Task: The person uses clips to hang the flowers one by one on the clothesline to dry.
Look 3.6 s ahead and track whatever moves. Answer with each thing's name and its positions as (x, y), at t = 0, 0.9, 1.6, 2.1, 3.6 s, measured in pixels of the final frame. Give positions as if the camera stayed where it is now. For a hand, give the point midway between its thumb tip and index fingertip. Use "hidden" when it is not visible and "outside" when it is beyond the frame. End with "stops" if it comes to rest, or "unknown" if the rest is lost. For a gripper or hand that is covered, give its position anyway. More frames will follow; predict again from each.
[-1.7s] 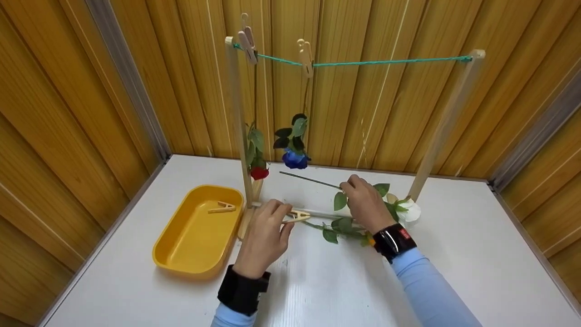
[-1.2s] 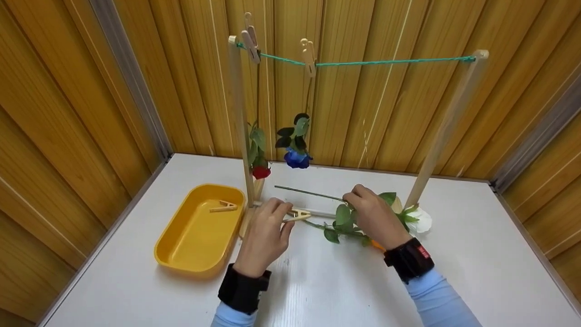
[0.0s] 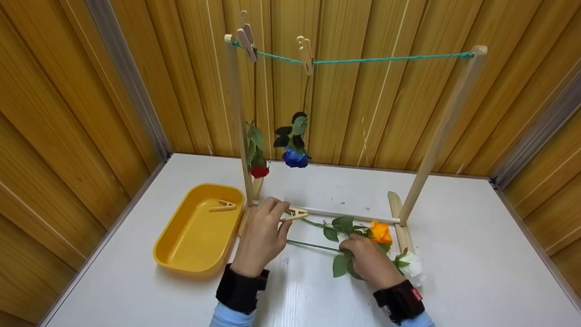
white rose: (369, 258) (371, 259) (378, 262) (381, 261) (358, 208)
beige clothespin: (295, 213) (296, 215) (297, 216) (297, 215) (313, 208)
left hand: (295, 217) (298, 218) (299, 218) (298, 219) (315, 213)
right hand: (352, 257) (342, 253) (337, 258) (341, 252) (355, 205)

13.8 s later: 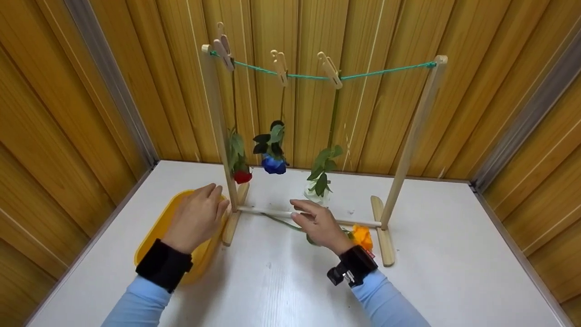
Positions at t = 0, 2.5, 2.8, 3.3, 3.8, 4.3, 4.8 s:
beige clothespin: hidden hidden (209, 212) (224, 209) (256, 229) (266, 221) (287, 215)
left hand: (230, 199) (214, 216) (210, 216) (225, 214) (257, 232) (265, 226) (288, 218)
right hand: (295, 212) (267, 214) (269, 212) (269, 213) (272, 212) (276, 219) (296, 221)

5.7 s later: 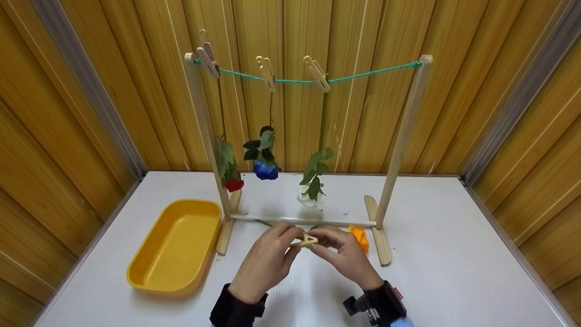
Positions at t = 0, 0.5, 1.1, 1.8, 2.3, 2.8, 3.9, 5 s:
orange rose: (321, 231) (321, 231) (321, 231) (321, 231) (321, 231) (321, 231) (319, 240) (323, 257)
beige clothespin: (307, 241) (308, 244) (309, 246) (309, 246) (305, 241) (295, 237) stops
left hand: (307, 244) (310, 248) (312, 251) (311, 250) (305, 247) (297, 242) stops
right hand: (314, 242) (316, 248) (317, 250) (319, 249) (324, 246) (330, 239) (332, 246) (339, 260)

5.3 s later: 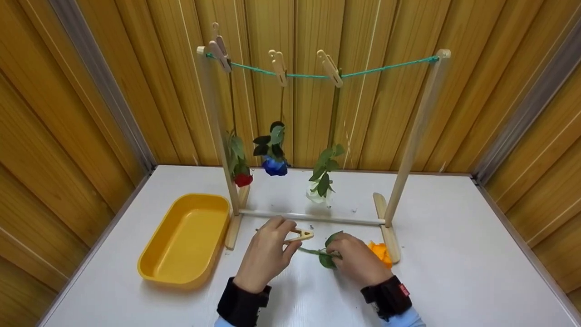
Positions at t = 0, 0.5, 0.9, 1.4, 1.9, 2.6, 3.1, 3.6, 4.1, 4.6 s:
orange rose: (329, 254) (325, 254) (325, 258) (327, 251) (332, 233) (341, 220) (351, 210) (361, 203) (369, 195) hidden
beige clothespin: (302, 235) (301, 235) (300, 236) (301, 235) (300, 235) (298, 234) (309, 228) (321, 205) (331, 177) hidden
left hand: (302, 238) (302, 239) (302, 239) (302, 239) (302, 239) (301, 238) (310, 233) (321, 210) (330, 180) unknown
right hand: (335, 260) (333, 264) (334, 263) (334, 254) (341, 238) (352, 228) (360, 219) (368, 211) (376, 201) unknown

